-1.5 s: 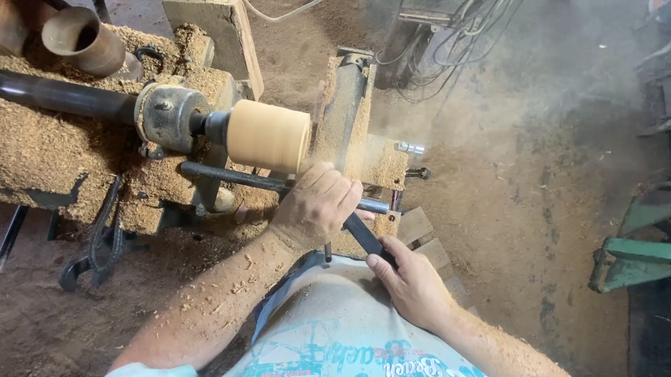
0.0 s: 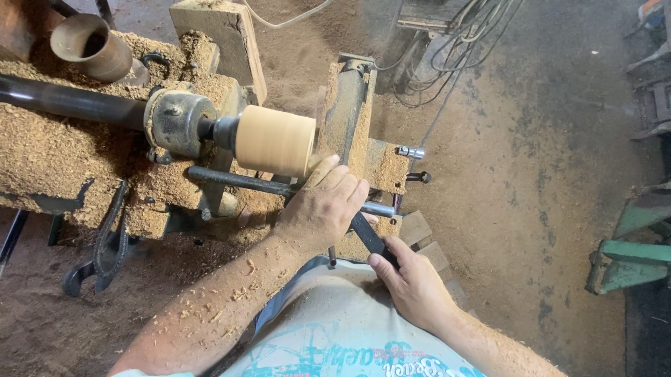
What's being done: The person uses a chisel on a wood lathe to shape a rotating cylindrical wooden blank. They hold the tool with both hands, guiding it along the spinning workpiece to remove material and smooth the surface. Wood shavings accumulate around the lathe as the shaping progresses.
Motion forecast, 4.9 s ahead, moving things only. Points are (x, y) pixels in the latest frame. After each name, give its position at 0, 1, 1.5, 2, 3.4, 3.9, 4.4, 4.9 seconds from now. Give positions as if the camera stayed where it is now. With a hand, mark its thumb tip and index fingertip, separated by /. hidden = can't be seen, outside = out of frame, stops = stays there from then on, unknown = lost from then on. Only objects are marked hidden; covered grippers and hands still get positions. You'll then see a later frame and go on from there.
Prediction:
left hand: (355, 199)/(366, 185) (379, 229)/(368, 200) (379, 225)/(366, 198) (383, 225)/(365, 196) (367, 203)/(365, 187) (378, 219)/(362, 184) (361, 193)/(365, 182) (362, 188)/(368, 182)
right hand: (372, 256)/(382, 263) (380, 268)/(378, 265) (381, 266)/(381, 267) (379, 264)/(381, 267) (376, 257)/(379, 261) stops

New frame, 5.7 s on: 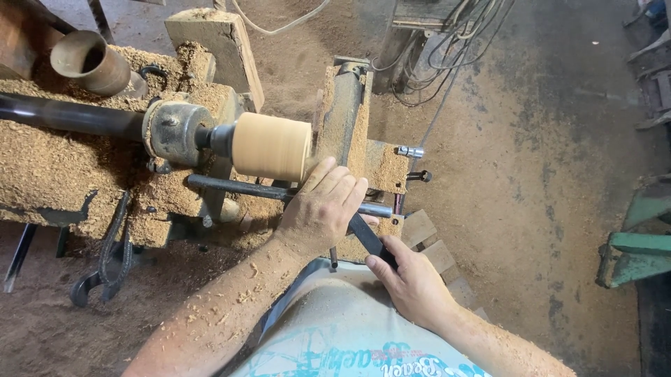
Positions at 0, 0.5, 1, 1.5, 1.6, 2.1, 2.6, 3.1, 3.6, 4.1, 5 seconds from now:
left hand: (355, 197)/(365, 181) (358, 195)/(365, 187) (385, 228)/(367, 195) (389, 231)/(370, 201) (388, 232)/(371, 202) (385, 231)/(370, 199) (390, 226)/(369, 192) (392, 218)/(370, 189) (390, 223)/(367, 186) (384, 222)/(365, 182) (354, 215)/(364, 191)
right hand: (370, 258)/(378, 257) (371, 261)/(377, 259) (374, 267)/(380, 263) (379, 272)/(379, 264) (379, 272)/(379, 265) (380, 271)/(381, 259) (379, 266)/(381, 260) (379, 264)/(380, 256) (376, 262)/(385, 263) (372, 261)/(380, 258) (366, 265)/(371, 264)

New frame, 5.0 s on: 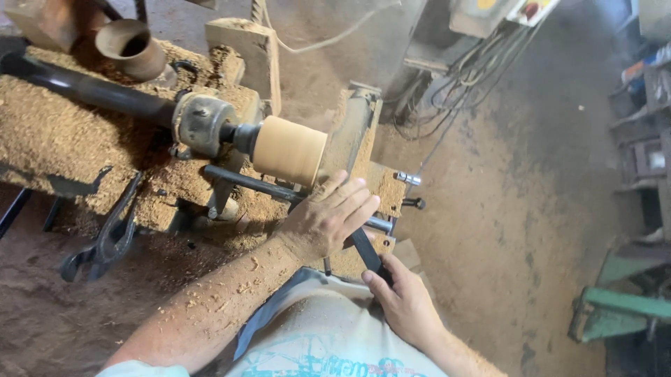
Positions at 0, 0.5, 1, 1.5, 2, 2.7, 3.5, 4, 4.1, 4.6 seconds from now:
flat dark metal chisel: (360, 239) (391, 240) (250, 327) (235, 320) (225, 315) (249, 316) (258, 288) (251, 280) (244, 274) (232, 254)
left hand: (365, 220)/(377, 200) (374, 308)/(374, 261) (267, 326)/(286, 308) unknown
right hand: (366, 271)/(369, 273) (396, 291)/(398, 272) (298, 340)/(288, 311) (254, 214)/(228, 179) (254, 157)/(256, 121) (281, 141)/(283, 106) (275, 220)/(255, 212) (233, 259)/(237, 263) (235, 247)/(241, 258) (202, 249)/(228, 233)

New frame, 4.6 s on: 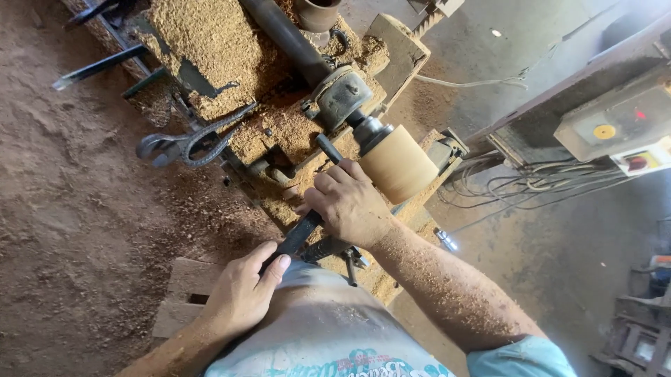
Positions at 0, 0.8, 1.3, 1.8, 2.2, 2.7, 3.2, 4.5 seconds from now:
flat dark metal chisel: (307, 224) (308, 218) (311, 218) (311, 219) (314, 218) (314, 219) (313, 221) (321, 227)
left hand: (285, 259)/(284, 260) (287, 253)/(286, 247) (288, 252)/(289, 243) (288, 251)/(288, 238) (291, 253)/(290, 243) (294, 254)/(293, 248) (294, 253)/(294, 248) (299, 258)/(299, 245)
right hand: (292, 206)/(318, 205) (295, 199)/(318, 198) (303, 198)/(321, 199) (305, 199)/(323, 199) (303, 200)/(323, 200) (302, 201)/(323, 200) (302, 200)/(322, 201) (334, 207)/(338, 212)

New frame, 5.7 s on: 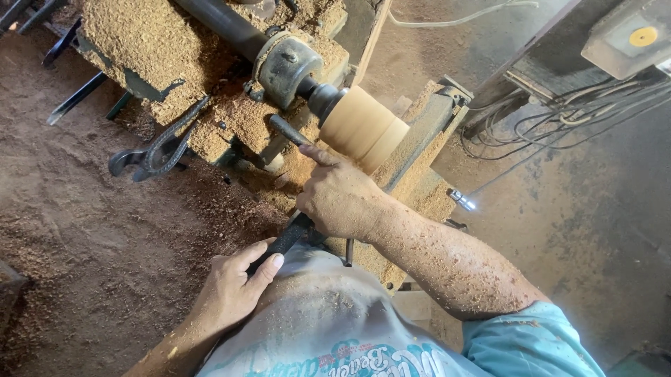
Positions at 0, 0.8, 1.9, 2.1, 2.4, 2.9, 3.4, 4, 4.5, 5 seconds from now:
left hand: (278, 261)/(281, 243) (285, 265)/(289, 249) (284, 267)/(273, 249) (283, 267)/(271, 250) (284, 268)/(270, 250) (288, 268)/(283, 256) (289, 268)/(291, 261) (287, 266)/(282, 252) (285, 264)/(282, 251) (285, 264)/(286, 261)
right hand: (319, 206)/(319, 211) (327, 214)/(325, 215) (327, 217)/(322, 214) (323, 212)/(320, 214) (326, 217)/(323, 216) (326, 226)/(325, 218) (331, 220)/(328, 219) (324, 211)/(323, 217) (312, 202)/(317, 212) (304, 200)/(314, 210)

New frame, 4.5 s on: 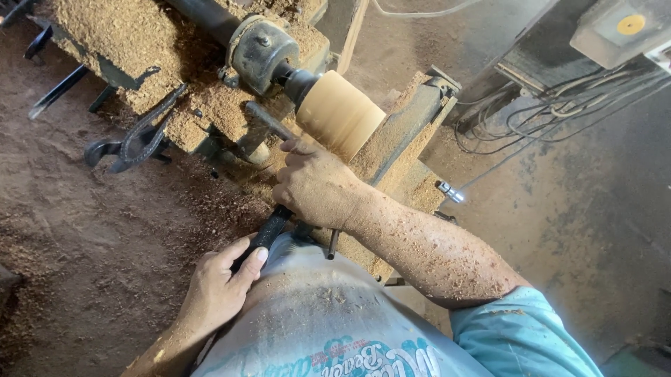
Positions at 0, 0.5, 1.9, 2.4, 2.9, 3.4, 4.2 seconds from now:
flat dark metal chisel: (282, 214) (278, 211) (271, 201) (270, 203) (270, 204) (265, 204) (263, 204)
right hand: (289, 188)/(294, 199) (280, 187)/(291, 196) (272, 189)/(273, 183) (258, 189)/(270, 181) (263, 190)/(273, 184) (239, 191)/(262, 183) (239, 191)/(266, 188)

